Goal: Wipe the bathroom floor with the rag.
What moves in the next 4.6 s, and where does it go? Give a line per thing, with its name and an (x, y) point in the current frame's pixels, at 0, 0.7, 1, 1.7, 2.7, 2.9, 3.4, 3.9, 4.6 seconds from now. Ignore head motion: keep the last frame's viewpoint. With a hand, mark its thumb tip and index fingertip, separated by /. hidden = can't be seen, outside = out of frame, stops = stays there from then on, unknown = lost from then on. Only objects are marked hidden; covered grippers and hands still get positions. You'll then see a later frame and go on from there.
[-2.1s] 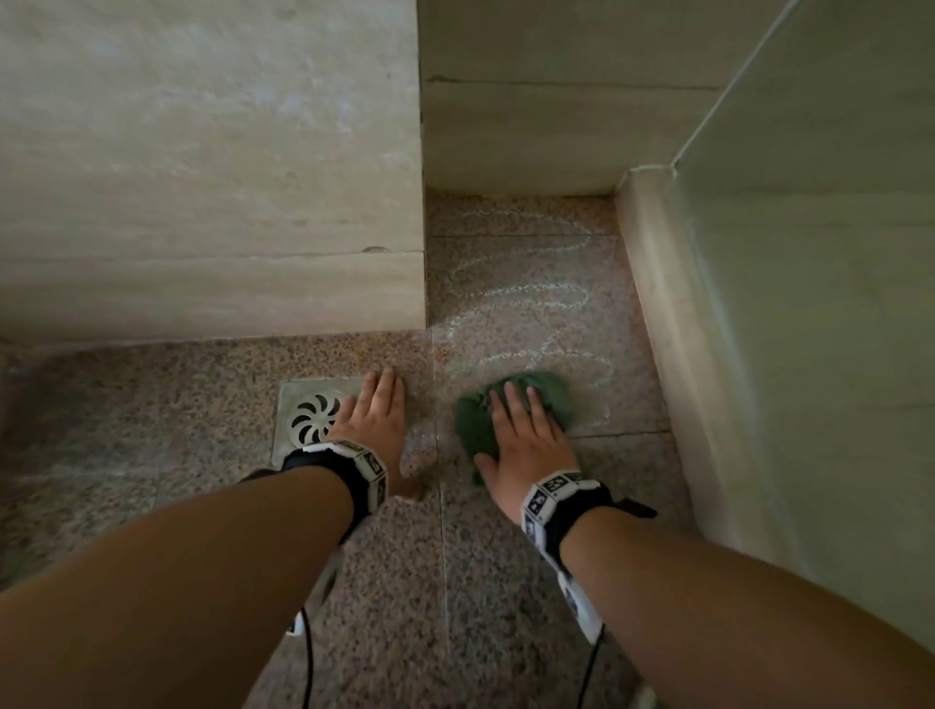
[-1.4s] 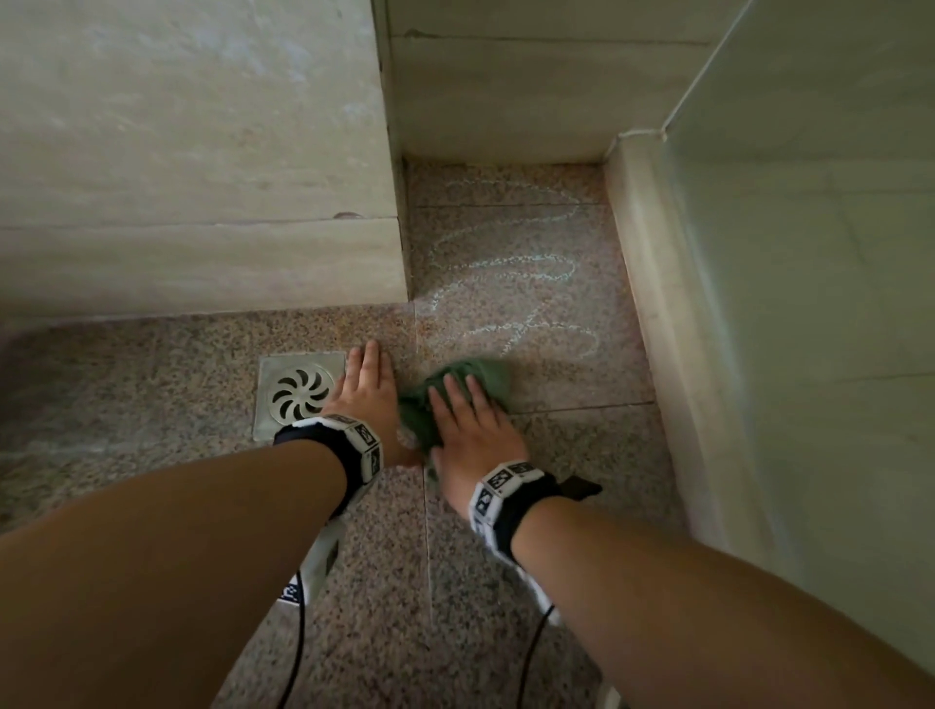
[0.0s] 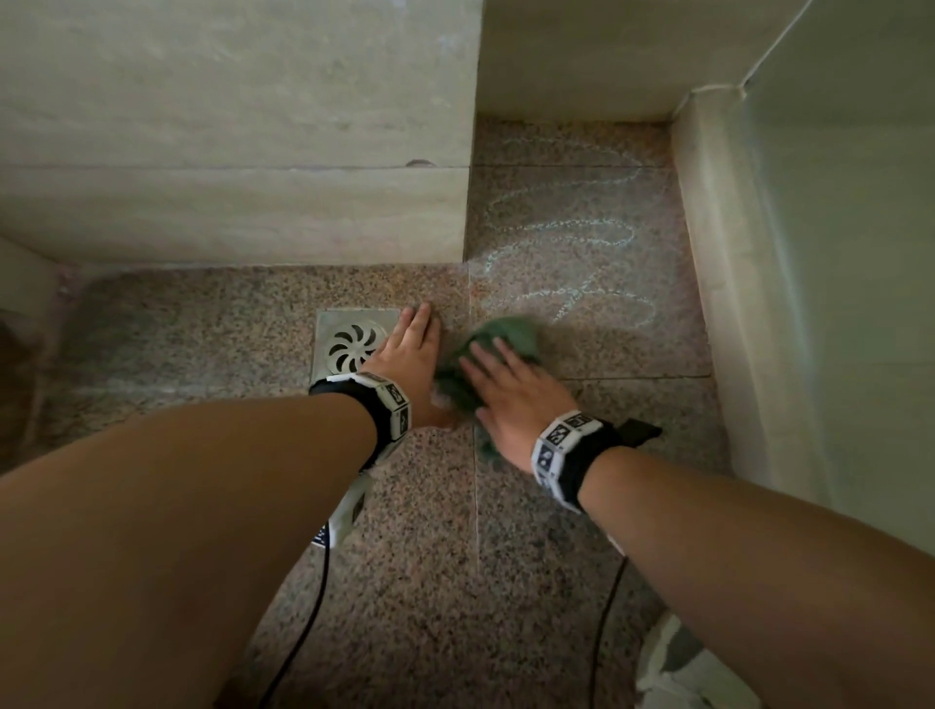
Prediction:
green rag: (488, 368) (555, 345) (472, 375) (484, 372) (505, 357) (486, 380) (538, 369) (536, 377) (572, 364)
left hand: (462, 421)/(434, 311) (451, 424)/(430, 313) (458, 421)/(432, 311) (454, 422)/(423, 317) (454, 423)/(423, 319) (454, 420)/(425, 320) (443, 418)/(425, 323) (507, 437)/(480, 337) (517, 447)/(480, 332)
right hand: (477, 403)/(467, 353) (526, 370)/(529, 323) (467, 429)/(442, 382) (483, 375)/(468, 332) (482, 385)/(500, 328) (467, 414)/(475, 352) (515, 384)/(541, 332) (517, 409)/(535, 351) (547, 385)/(577, 337)

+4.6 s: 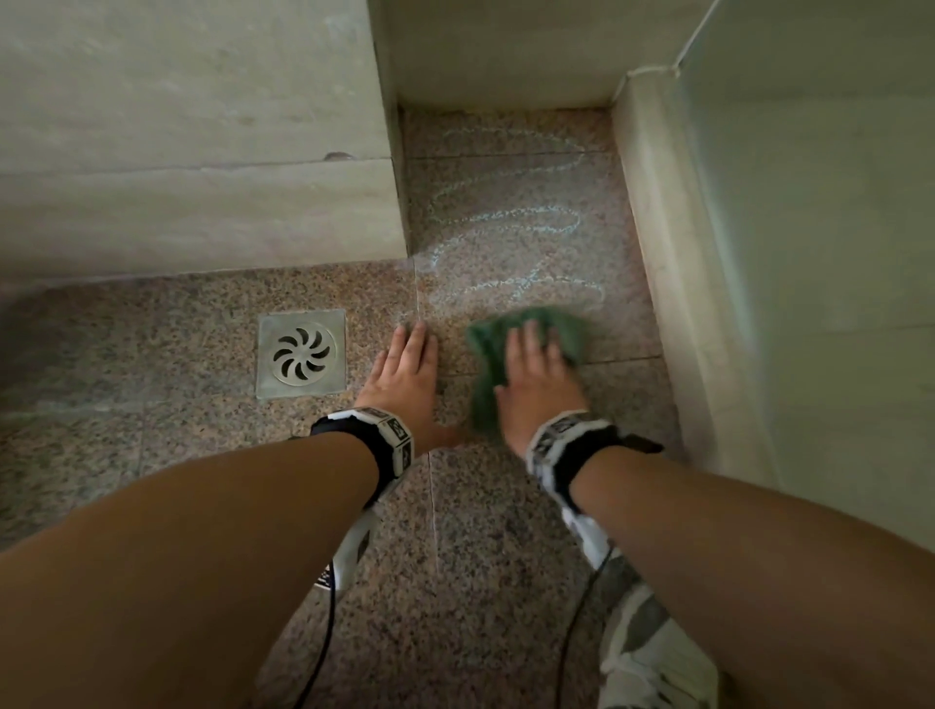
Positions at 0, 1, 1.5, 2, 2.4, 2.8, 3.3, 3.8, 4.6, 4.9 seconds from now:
green rag: (523, 354) (609, 323) (451, 343) (602, 332) (485, 302) (501, 325) (509, 319) (523, 307) (532, 308) (501, 328)
left hand: (472, 440)/(429, 328) (469, 438)/(428, 329) (473, 432)/(417, 329) (466, 439)/(410, 327) (444, 431)/(377, 327) stops
right hand: (499, 377)/(527, 326) (587, 331)/(622, 291) (434, 387)/(445, 330) (578, 340)/(627, 309) (457, 325)/(482, 272) (488, 343)/(505, 293) (483, 346)/(509, 295) (508, 321)/(530, 276) (505, 329)/(525, 278) (479, 359)/(497, 301)

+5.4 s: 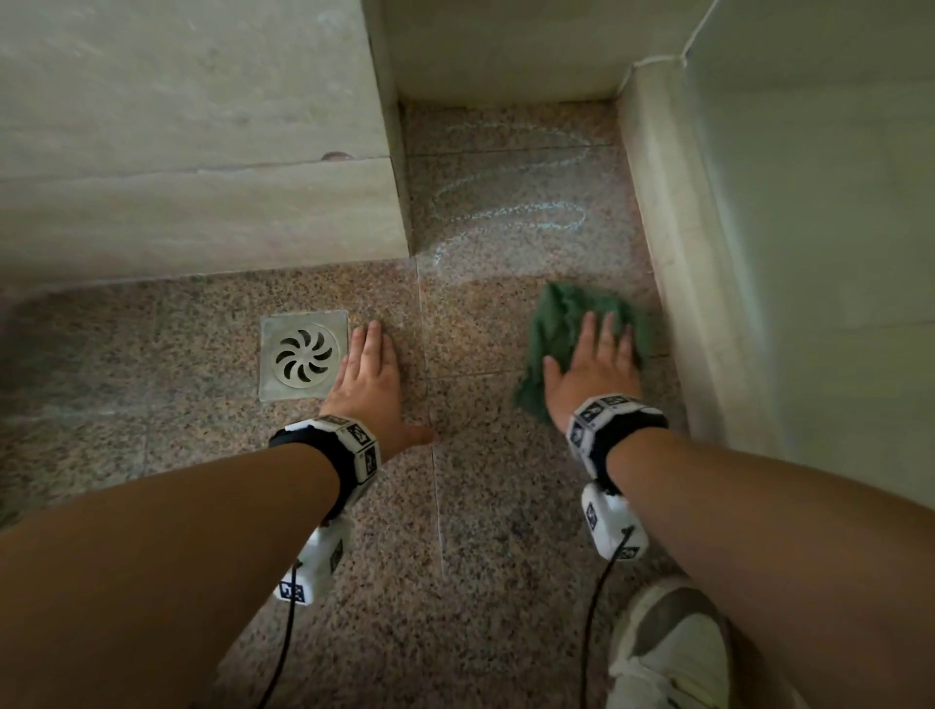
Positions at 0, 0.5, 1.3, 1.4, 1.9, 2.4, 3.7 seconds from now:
green rag: (584, 339) (612, 296) (562, 282) (553, 286) (387, 296) (608, 281) (452, 333)
right hand: (548, 356)/(594, 313) (581, 310)/(615, 263) (544, 301)/(567, 256) (537, 303)/(558, 257) (393, 338)/(372, 291) (585, 297)/(620, 254) (434, 381)/(444, 316)

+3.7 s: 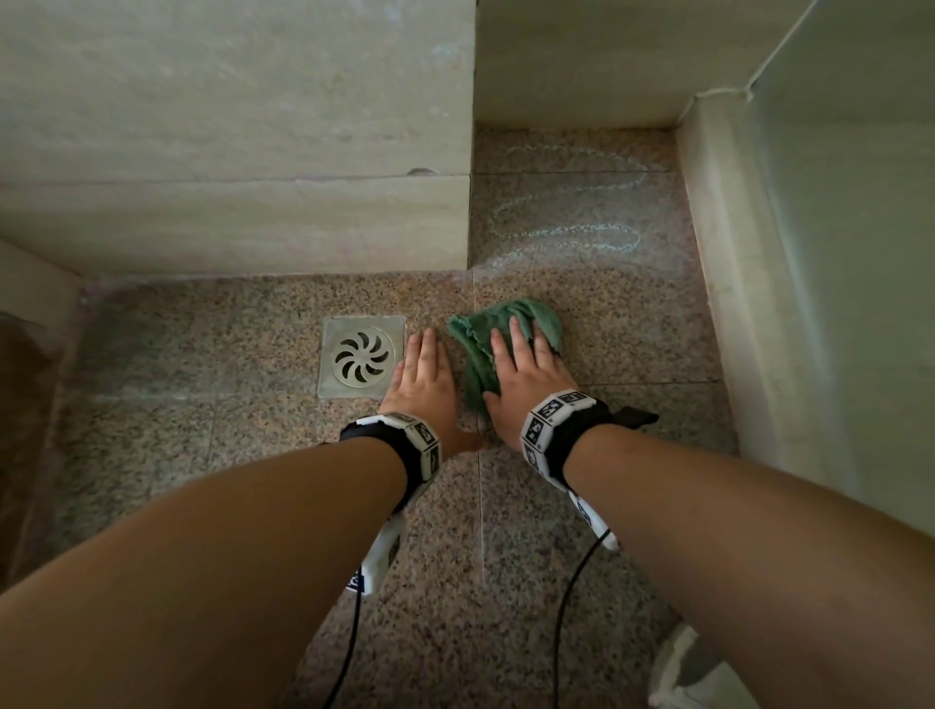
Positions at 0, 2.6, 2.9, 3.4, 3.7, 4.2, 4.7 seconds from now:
green rag: (504, 345) (510, 365) (504, 371) (511, 322) (496, 304) (490, 258) (480, 279)
left hand: (494, 435)/(433, 334) (475, 372)/(446, 289) (489, 341)/(483, 275) (495, 364)/(488, 293) (485, 360)/(443, 266) (485, 364)/(435, 275) (486, 361)/(438, 275)
right hand: (484, 390)/(497, 328) (523, 321)/(499, 300) (505, 350)/(501, 328) (486, 352)/(495, 300) (478, 327)/(493, 271) (471, 281)/(484, 232) (471, 299)/(482, 259)

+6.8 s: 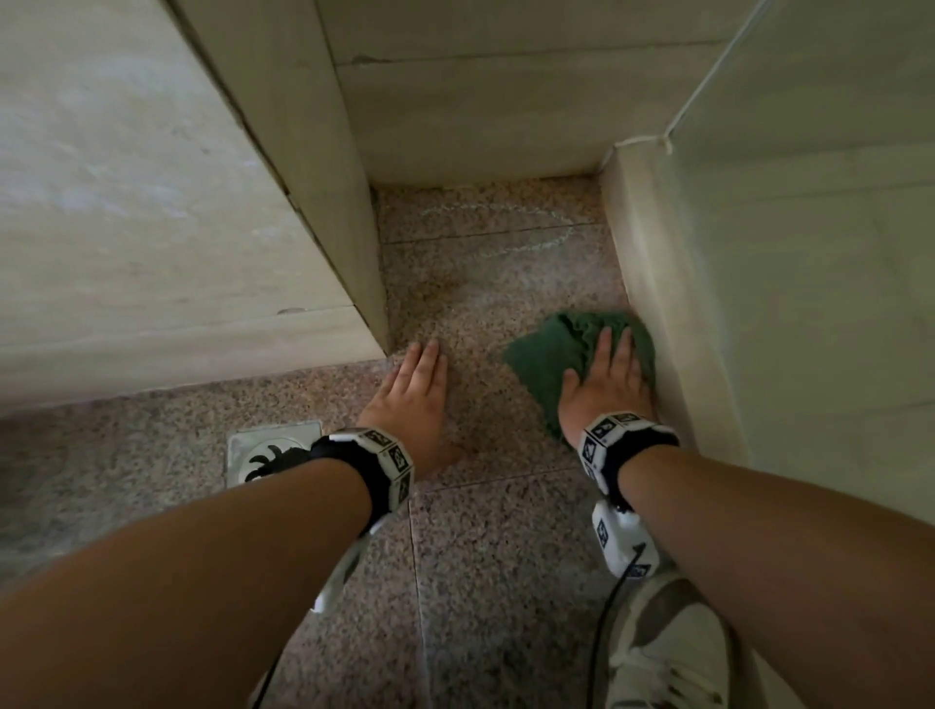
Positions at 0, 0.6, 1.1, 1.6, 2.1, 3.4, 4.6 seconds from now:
green rag: (579, 363) (541, 387) (570, 303) (484, 312) (567, 280) (532, 220) (477, 278)
left hand: (466, 443)/(438, 348) (468, 440)/(439, 346) (482, 431)/(442, 334) (477, 429)/(437, 336) (478, 431)/(437, 334) (486, 390)/(432, 295) (488, 384)/(428, 292)
right hand: (570, 368)/(610, 328) (532, 400)/(568, 352) (549, 313)/(590, 270) (476, 336)/(486, 283) (549, 284)/(583, 242) (506, 228)/(551, 190) (463, 303)/(471, 250)

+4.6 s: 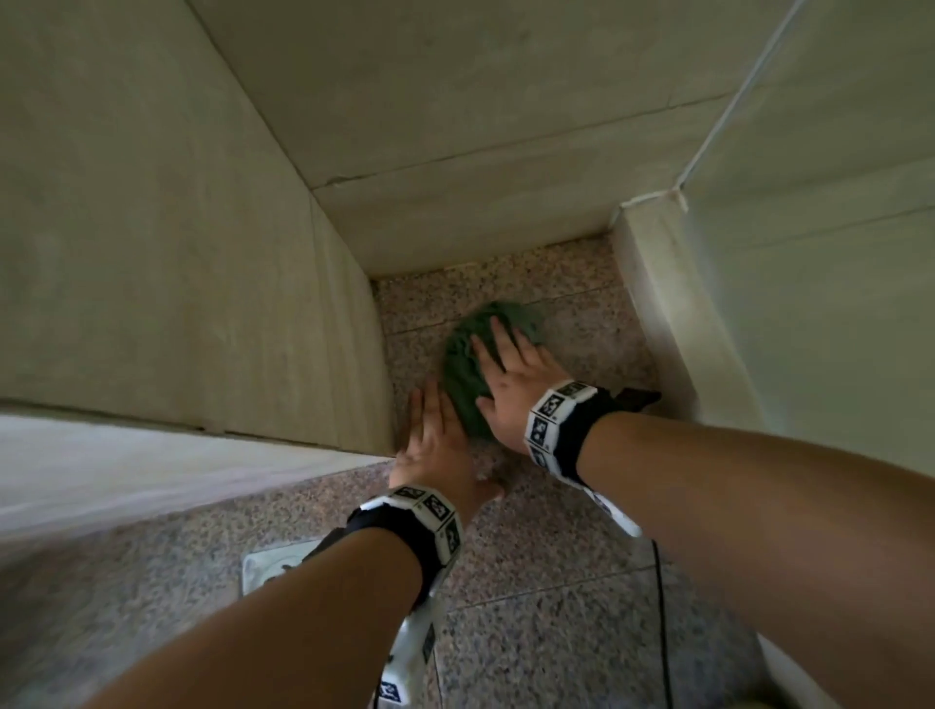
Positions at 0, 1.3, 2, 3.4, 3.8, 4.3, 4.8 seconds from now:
green rag: (486, 363) (432, 404) (495, 346) (393, 519) (372, 529) (411, 536) (507, 476)
left hand: (507, 481)/(436, 384) (481, 521)/(439, 451) (480, 533)/(427, 450) (416, 612)/(331, 524) (400, 609)/(301, 526) (402, 611)/(305, 521) (400, 611)/(327, 512)
right hand: (473, 392)/(477, 332) (424, 441)/(414, 387) (482, 380)/(485, 324) (403, 569)/(367, 510) (381, 550)/(340, 496) (409, 574)/(374, 515) (498, 493)/(492, 429)

